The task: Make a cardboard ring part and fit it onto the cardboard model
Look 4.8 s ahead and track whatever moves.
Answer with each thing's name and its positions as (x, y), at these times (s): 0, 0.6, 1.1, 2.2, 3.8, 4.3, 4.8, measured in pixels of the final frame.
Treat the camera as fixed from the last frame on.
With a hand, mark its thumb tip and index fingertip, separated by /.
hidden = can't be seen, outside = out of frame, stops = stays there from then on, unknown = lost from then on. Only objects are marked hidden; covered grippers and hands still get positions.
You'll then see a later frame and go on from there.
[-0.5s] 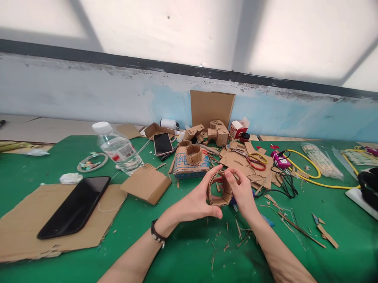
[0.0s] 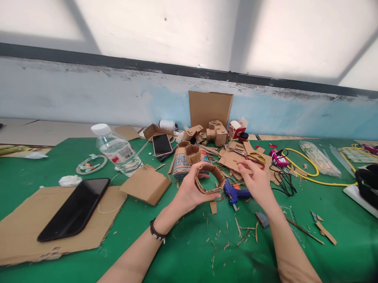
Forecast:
brown cardboard ring: (210, 179) (206, 177) (202, 174) (209, 175) (212, 186) (209, 185) (206, 183)
blue hot glue gun: (233, 193) (232, 193) (258, 162) (225, 184) (227, 188) stops
left hand: (221, 196)/(210, 164) (218, 192)/(206, 163) (209, 182)/(207, 165) (202, 170)/(212, 168) (222, 202)/(215, 172) (222, 199)/(210, 161) (218, 196)/(209, 161)
right hand: (239, 166)/(235, 167) (246, 197)/(233, 190) (259, 167)/(250, 168) (215, 186)/(219, 189) (221, 199)/(224, 191) (222, 197)/(225, 198) unknown

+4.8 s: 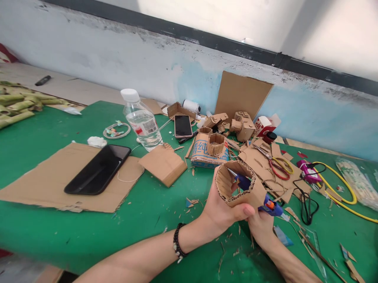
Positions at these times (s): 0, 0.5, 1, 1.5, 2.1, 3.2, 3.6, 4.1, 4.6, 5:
brown cardboard ring: (239, 186) (235, 181) (230, 171) (224, 163) (219, 157) (224, 161) (223, 160) (222, 159) (226, 163) (239, 178)
blue hot glue gun: (262, 200) (264, 202) (254, 193) (247, 187) (254, 189) (252, 187) (251, 187) (251, 187) (282, 181) (284, 180)
left hand: (264, 213)/(241, 158) (256, 202)/(241, 161) (228, 168)/(230, 158) (219, 156)/(225, 149) (206, 144)/(226, 147) (216, 149)/(227, 148) (216, 148)/(225, 148) (213, 147)/(224, 146) (227, 158)/(225, 148) (252, 204)/(238, 159)

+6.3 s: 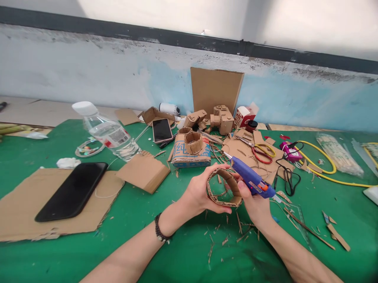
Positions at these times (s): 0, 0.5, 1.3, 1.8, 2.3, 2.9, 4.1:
brown cardboard ring: (224, 188) (223, 188) (225, 185) (236, 180) (223, 172) (221, 177) (204, 165)
blue hot glue gun: (252, 178) (252, 178) (251, 175) (269, 178) (257, 177) (248, 181) (246, 182)
left hand: (231, 217)/(224, 166) (232, 217)/(225, 169) (232, 213)/(226, 166) (222, 186)/(225, 153) (225, 190)/(218, 151) (224, 181)/(221, 157) (220, 173)/(208, 151)
right hand: (236, 180)/(235, 178) (235, 180)/(235, 178) (237, 177)/(235, 173) (247, 179)/(250, 174) (240, 179)/(241, 171) (231, 183)/(234, 173) (232, 188)/(234, 193)

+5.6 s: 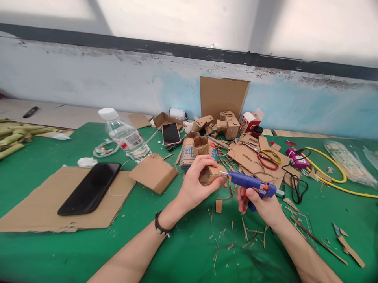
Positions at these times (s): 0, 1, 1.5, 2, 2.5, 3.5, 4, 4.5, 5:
brown cardboard ring: (212, 175) (211, 170) (211, 170) (210, 169) (210, 169) stops
blue hot glue gun: (252, 185) (247, 189) (247, 190) (247, 191) (247, 191) (250, 187) (252, 184) stops
right hand: (244, 189)/(239, 197) (238, 192)/(237, 201) (238, 192)/(238, 202) (238, 194)/(238, 204) (237, 194)/(240, 204) (238, 188)/(248, 208) (240, 184)/(250, 206) (242, 184)/(250, 204) (242, 182)/(250, 203)

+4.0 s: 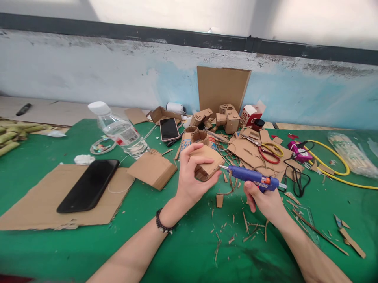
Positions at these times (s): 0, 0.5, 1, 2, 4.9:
blue hot glue gun: (253, 178) (254, 177) (254, 176) (255, 176) (266, 166)
left hand: (218, 169)/(211, 161) (218, 169)/(210, 161) (218, 169)/(211, 161) (216, 168)/(209, 161) (209, 163)/(203, 156)

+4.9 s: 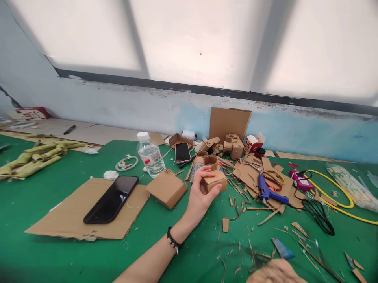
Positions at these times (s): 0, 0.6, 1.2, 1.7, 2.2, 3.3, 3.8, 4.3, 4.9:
brown cardboard ring: (214, 182) (214, 182) (221, 185) (231, 185) (233, 195) (229, 196) (229, 197) (230, 195) (227, 189)
left hand: (220, 184)/(214, 177) (220, 184)/(214, 177) (222, 191)/(219, 177) (220, 187)/(226, 176) (230, 202)/(232, 184) (234, 212)/(230, 191) (232, 210)/(229, 194) (234, 215)/(224, 174) (224, 185)/(222, 177)

